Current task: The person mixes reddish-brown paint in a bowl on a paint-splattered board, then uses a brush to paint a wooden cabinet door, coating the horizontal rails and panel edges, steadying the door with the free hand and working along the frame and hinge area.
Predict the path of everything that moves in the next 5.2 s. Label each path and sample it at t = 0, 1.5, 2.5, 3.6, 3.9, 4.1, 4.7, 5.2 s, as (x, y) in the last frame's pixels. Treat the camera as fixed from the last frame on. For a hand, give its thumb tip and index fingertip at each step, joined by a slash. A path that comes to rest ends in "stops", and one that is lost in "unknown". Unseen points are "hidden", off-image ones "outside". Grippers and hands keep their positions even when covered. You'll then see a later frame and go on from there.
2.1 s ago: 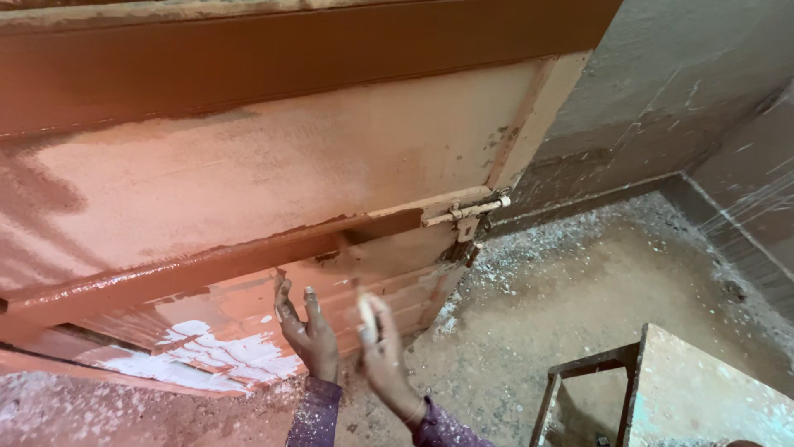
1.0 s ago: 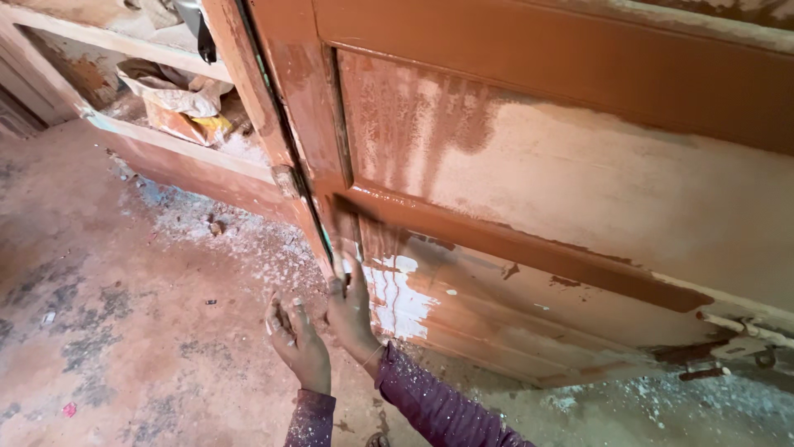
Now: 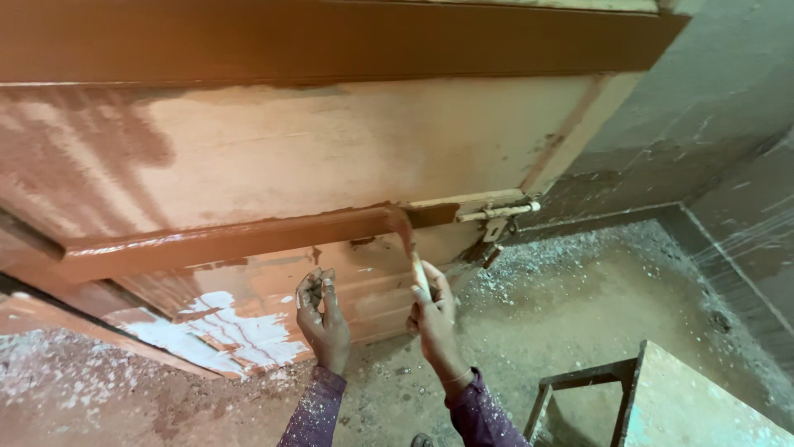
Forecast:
wooden-handled paintbrush: (413, 255) (444, 251) (470, 241) (446, 248) (438, 245) (433, 274) (452, 256) (465, 252)
left hand: (326, 284)/(320, 273) (394, 283)/(389, 273) (398, 286)/(392, 275) (398, 287)/(394, 280) (388, 288)/(384, 281) (379, 289)/(376, 282) (374, 286)/(372, 278) (389, 285)/(386, 278)
right hand: (416, 287)/(418, 264) (452, 291)/(453, 260) (473, 281)/(478, 261) (451, 290)/(453, 271) (439, 290)/(443, 269) (433, 306)/(436, 285) (448, 287)/(454, 270) (461, 295)/(465, 278)

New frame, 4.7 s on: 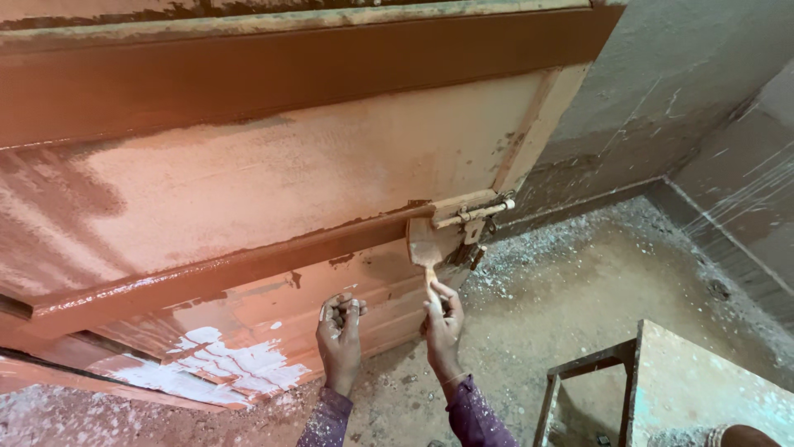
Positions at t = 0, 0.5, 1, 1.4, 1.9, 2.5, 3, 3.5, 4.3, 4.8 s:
wooden-handled paintbrush: (428, 264) (439, 260) (429, 275) (423, 286) (462, 276) (479, 258) (473, 232) (486, 221) (507, 232) (518, 216)
left hand: (353, 304)/(351, 297) (368, 302)/(365, 295) (373, 304)/(369, 297) (377, 307)/(373, 300) (451, 295)/(455, 295) (464, 276)/(468, 273) (418, 284)/(425, 284) (432, 266)/(437, 267) (460, 254)/(459, 252) (465, 260)/(462, 258)
right hand: (428, 297)/(432, 278) (440, 303)/(442, 286) (435, 314)/(434, 299) (433, 323)/(430, 305) (462, 337)/(468, 301) (483, 292)/(484, 275) (485, 248)/(483, 237) (497, 241)/(495, 232) (514, 250)/(511, 238) (525, 241)/(531, 232)

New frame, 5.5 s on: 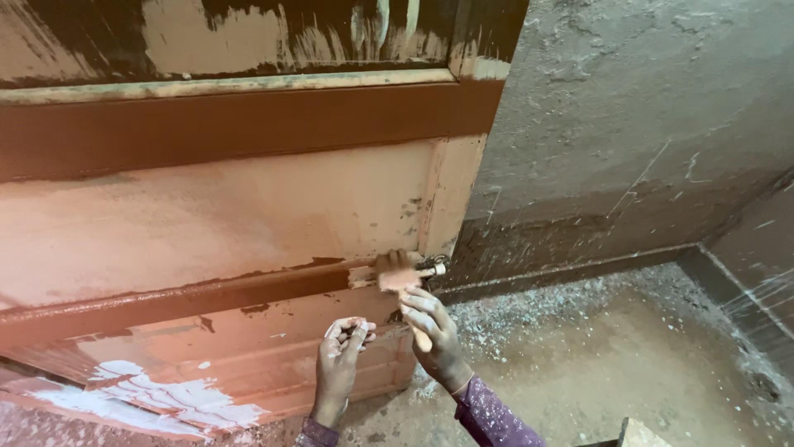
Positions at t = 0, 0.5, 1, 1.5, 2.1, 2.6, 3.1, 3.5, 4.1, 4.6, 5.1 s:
wooden-handled paintbrush: (406, 292) (422, 300) (429, 290) (362, 312) (327, 312) (358, 306) (399, 300) (425, 297) (353, 341) (353, 341) (361, 340)
left hand: (361, 327)/(364, 324) (354, 329)/(358, 326) (353, 338)/(358, 333) (325, 342)/(333, 339) (301, 340)/(309, 339) (292, 338)/(299, 337) (300, 334)/(306, 336) (306, 336)/(313, 337) (334, 344)/(343, 347) (353, 345)/(359, 349) (348, 331)/(354, 340)
right hand: (411, 321)/(404, 312) (425, 314)/(422, 308) (436, 316)/(430, 306) (365, 329)/(361, 328) (332, 336)/(345, 340) (352, 322)/(359, 332) (395, 315)/(402, 324) (423, 309)/(430, 315) (369, 355)/(372, 352) (368, 373)/(371, 361) (359, 361)/(352, 357)

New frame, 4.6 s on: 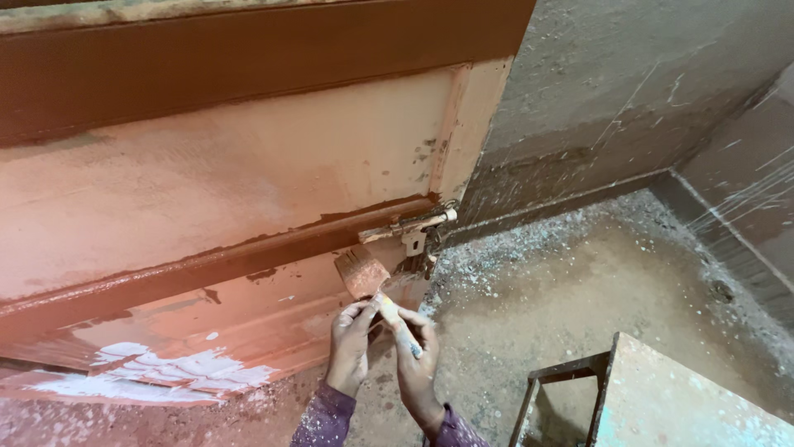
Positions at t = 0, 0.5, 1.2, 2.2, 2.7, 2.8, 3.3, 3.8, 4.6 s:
wooden-handled paintbrush: (377, 296) (382, 293) (381, 286) (389, 278) (387, 273) (386, 273) (383, 269) (384, 276) (351, 277)
left hand: (375, 299)/(381, 302) (367, 286)/(373, 294) (348, 298)/(357, 298) (345, 298)/(352, 299) (350, 298)/(355, 303) (349, 298)/(355, 304) (343, 300)/(349, 302) (348, 300)/(354, 306) (310, 309)/(319, 306)
right hand: (398, 325)/(398, 312) (382, 313)/(374, 311) (382, 288)/(372, 295) (389, 274)/(384, 285) (384, 266)/(379, 276) (383, 264)/(377, 273) (383, 262)/(380, 277) (388, 277)/(381, 289) (356, 294)/(351, 305)

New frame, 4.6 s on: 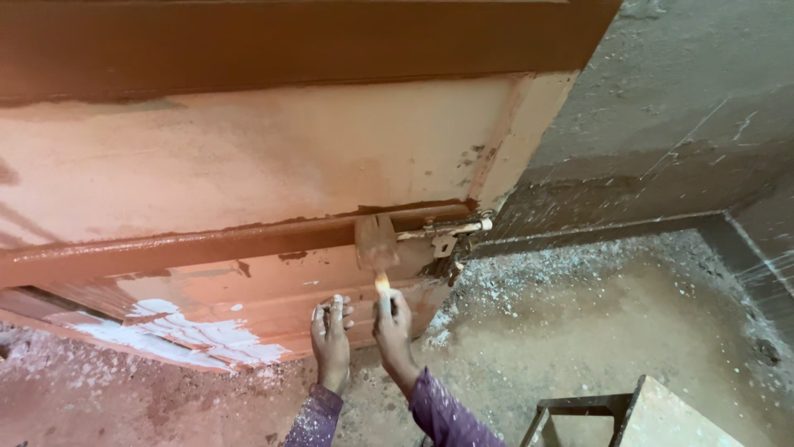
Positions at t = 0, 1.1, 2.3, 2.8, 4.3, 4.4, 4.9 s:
wooden-handled paintbrush: (380, 272) (331, 281) (364, 281) (332, 286) (350, 274) (343, 271) (296, 288)
left hand: (335, 296)/(344, 295) (268, 385)/(283, 401) (277, 324)/(265, 292) (167, 348)/(164, 320) (202, 334)/(193, 321) (203, 337)/(190, 323) (116, 348)/(105, 330)
right hand: (382, 289)/(375, 299) (334, 300)/(327, 313) (354, 328)/(369, 289) (325, 319)/(336, 291) (329, 310)/(352, 280) (325, 308)/(346, 277) (281, 326)/(300, 299)

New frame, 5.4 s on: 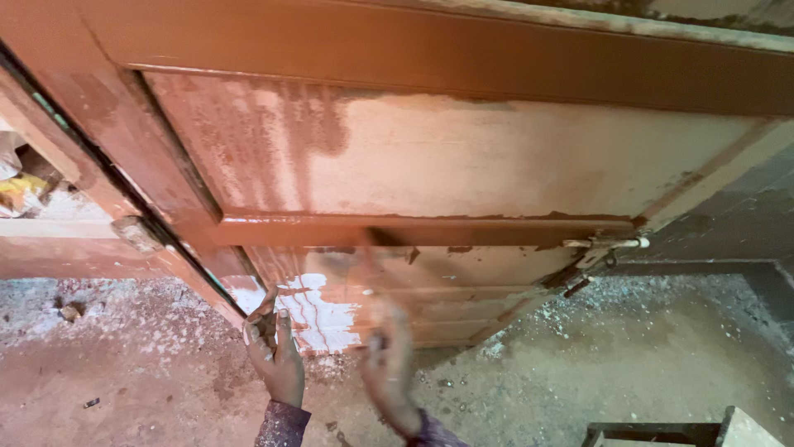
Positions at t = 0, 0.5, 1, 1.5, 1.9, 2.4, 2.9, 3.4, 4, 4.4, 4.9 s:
wooden-handled paintbrush: (376, 278) (303, 271) (312, 273) (207, 282) (345, 290) (215, 282) (334, 279) (369, 280) (473, 273) (450, 274) (507, 280)
left hand: (284, 316)/(273, 305) (174, 342)/(163, 330) (188, 319)/(180, 301) (156, 327)/(160, 312) (182, 313)/(187, 302) (147, 335)/(150, 319) (235, 312)/(232, 279) (288, 302)/(284, 273) (389, 306)/(378, 271) (434, 314)/(419, 277) (471, 308)/(451, 273)
right hand: (376, 337)/(379, 298) (293, 331)/(309, 286) (319, 318)/(327, 287) (215, 333)/(200, 292) (339, 336)/(344, 301) (210, 334)/(209, 282) (331, 335)/(348, 294) (368, 332)/(383, 289) (468, 326)/(482, 286) (458, 337)/(466, 292) (506, 326)/(517, 285)

